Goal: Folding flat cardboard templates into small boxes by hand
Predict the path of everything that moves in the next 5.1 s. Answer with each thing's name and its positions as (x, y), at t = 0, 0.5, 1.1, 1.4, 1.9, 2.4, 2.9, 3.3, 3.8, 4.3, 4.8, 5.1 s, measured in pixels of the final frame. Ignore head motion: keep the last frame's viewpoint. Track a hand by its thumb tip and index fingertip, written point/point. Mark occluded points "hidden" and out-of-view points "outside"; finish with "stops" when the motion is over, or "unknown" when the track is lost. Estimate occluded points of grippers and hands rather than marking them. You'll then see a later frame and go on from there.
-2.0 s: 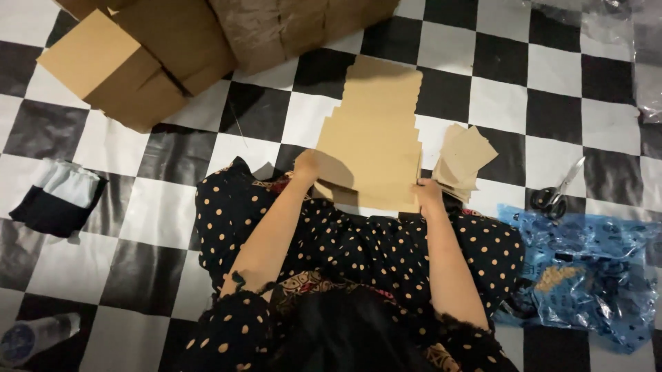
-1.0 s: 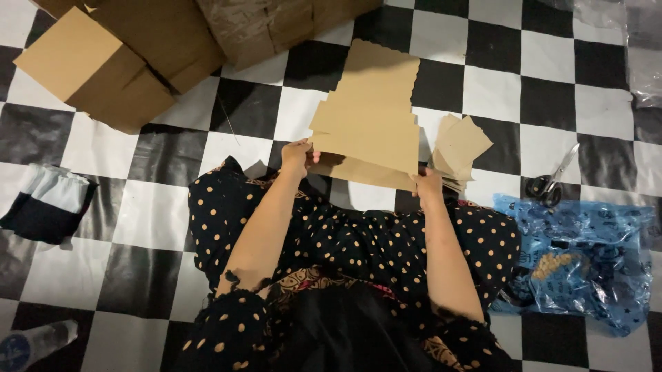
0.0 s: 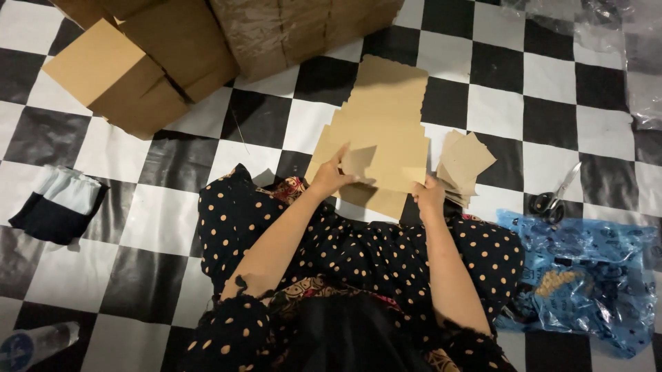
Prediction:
brown cardboard box template: (383, 129) (380, 130) (380, 131) (393, 128) (391, 128) (390, 128) (410, 117) (419, 112) (386, 147) stops
left hand: (358, 177)/(345, 147) (357, 164)/(337, 126) (362, 168)/(342, 125) (362, 169)/(352, 131) (366, 170)/(367, 143) (361, 168)/(363, 145) (331, 181)/(326, 154) (336, 158)/(330, 152) (343, 164)/(334, 156) (342, 170)/(332, 164) (351, 188)/(350, 189) (360, 204)/(362, 190)
right hand: (415, 183)/(420, 176) (410, 189)/(419, 182) (404, 196)/(413, 187) (389, 191)/(402, 170) (366, 173)/(369, 165) (366, 170)/(366, 167) (425, 153)/(424, 149) (402, 163)/(404, 158) (372, 198)/(372, 203) (405, 199)/(414, 188) (388, 199)/(397, 183) (389, 201)/(392, 190)

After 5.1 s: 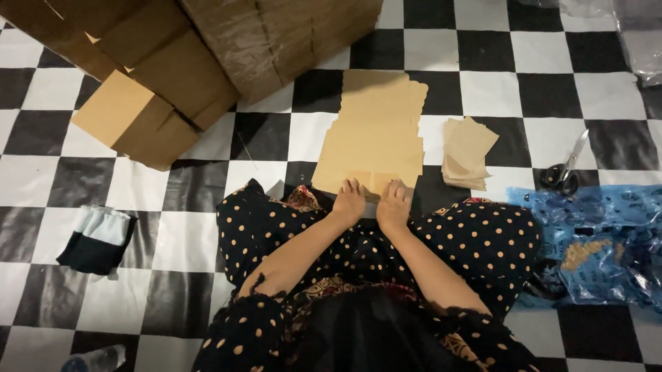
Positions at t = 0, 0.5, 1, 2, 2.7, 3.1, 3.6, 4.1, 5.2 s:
brown cardboard box template: (372, 139) (373, 138) (374, 141) (377, 143) (371, 148) (372, 150) (379, 152) (391, 159) (379, 152)
left hand: (358, 199)/(359, 185) (365, 209)/(365, 178) (367, 214)/(350, 186) (368, 184)/(362, 180) (362, 185)/(355, 181) (360, 186)/(356, 182) (363, 187)/(358, 190) (367, 195)/(363, 198) (351, 187)/(357, 160)
right hand: (387, 193)/(388, 181) (383, 202)/(382, 180) (392, 192)/(393, 195) (394, 177)/(397, 177) (395, 188)/(411, 165) (395, 183)/(399, 179) (406, 172)/(411, 169) (414, 168)/(419, 170) (397, 182)/(398, 178)

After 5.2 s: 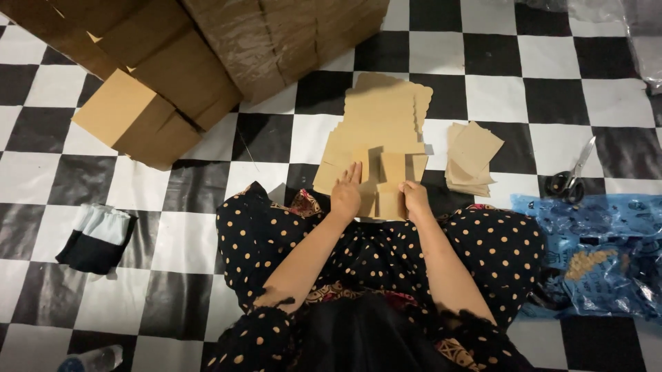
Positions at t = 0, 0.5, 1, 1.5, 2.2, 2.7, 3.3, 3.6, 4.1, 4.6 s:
left hand: (353, 189)/(359, 163) (366, 183)/(361, 168) (368, 177)/(360, 157) (367, 158)/(363, 156) (367, 168)/(358, 170) (365, 164)/(359, 165) (372, 166)/(368, 151) (365, 159)/(357, 143) (361, 154)/(354, 147) (362, 155)/(349, 136)
right hand: (399, 184)/(400, 181) (400, 188)/(404, 188) (399, 172)/(403, 170) (401, 160)/(407, 163) (398, 165)/(401, 159) (402, 167)/(408, 160) (403, 166)/(412, 160) (403, 163)/(412, 158) (401, 150)/(412, 144) (399, 149)/(407, 133)

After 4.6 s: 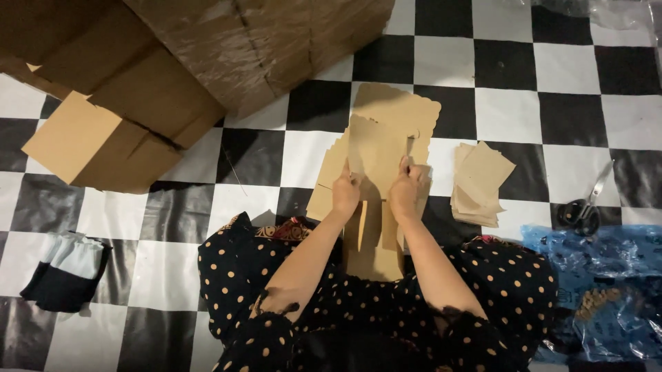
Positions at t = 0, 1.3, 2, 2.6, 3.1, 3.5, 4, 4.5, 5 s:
brown cardboard box template: (376, 191) (369, 178) (373, 175) (375, 177) (373, 183) (372, 184) (368, 188) (368, 195) (370, 193)
left hand: (359, 181)/(345, 159) (367, 150)/(360, 138) (354, 148)/(359, 133) (355, 135)/(358, 132) (356, 130)/(357, 115) (357, 123)/(357, 115) (359, 128)/(360, 127) (361, 142)/(369, 136) (354, 129)/(356, 127)
right hand: (399, 175)/(409, 158) (400, 158)/(403, 144) (404, 157)/(404, 140) (403, 143)/(405, 139) (400, 137)/(400, 119) (402, 130)/(400, 120) (396, 134)/(394, 128) (393, 161)/(385, 134) (406, 136)/(403, 133)

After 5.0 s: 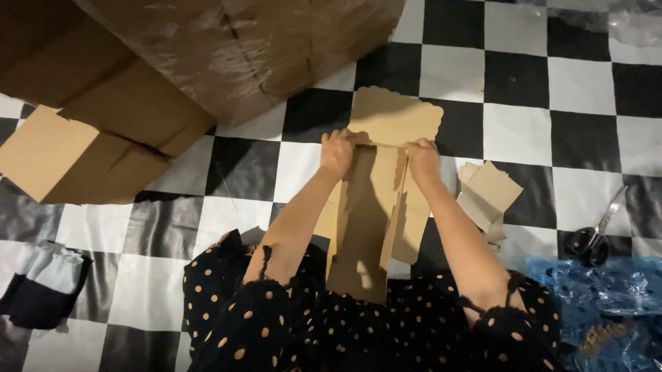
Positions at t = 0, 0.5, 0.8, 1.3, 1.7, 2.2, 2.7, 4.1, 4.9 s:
brown cardboard box template: (366, 212) (360, 206) (364, 208) (368, 203) (370, 199) (367, 204) (368, 214) (367, 226) (365, 224)
left hand: (351, 144)/(353, 142) (354, 141)/(349, 129) (354, 140)/(350, 132) (357, 138)/(350, 139) (352, 173)/(346, 163) (352, 164)/(351, 153) (353, 149)/(359, 143) (349, 179)/(350, 179) (347, 187)/(365, 187)
right hand: (406, 151)/(403, 147) (403, 156)/(404, 137) (407, 145)/(408, 140) (411, 143)/(412, 145) (403, 172)/(408, 165) (410, 151)/(414, 150) (413, 156)/(412, 153) (397, 199)/(396, 198) (400, 205)/(377, 190)

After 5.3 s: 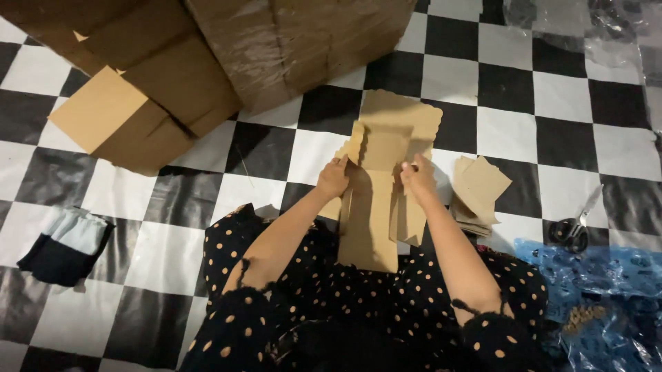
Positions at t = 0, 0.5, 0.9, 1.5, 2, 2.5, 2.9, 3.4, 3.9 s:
brown cardboard box template: (372, 194) (375, 186) (376, 186) (382, 187) (379, 201) (373, 225) (372, 231) (407, 176) (378, 163)
left hand: (346, 175)/(346, 159) (350, 190)/(345, 188) (351, 190)/(342, 179) (355, 195)/(351, 178) (348, 186)/(351, 184) (351, 189)/(364, 188) (350, 198)/(369, 194) (361, 200)/(357, 199) (342, 187)/(346, 188)
right hand: (404, 164)/(412, 160) (397, 194)/(403, 189) (394, 196)/(398, 189) (398, 194)/(404, 194) (397, 198)/(409, 194) (390, 206)/(391, 200) (392, 209)/(390, 199) (420, 188)/(420, 197) (401, 212)/(392, 185)

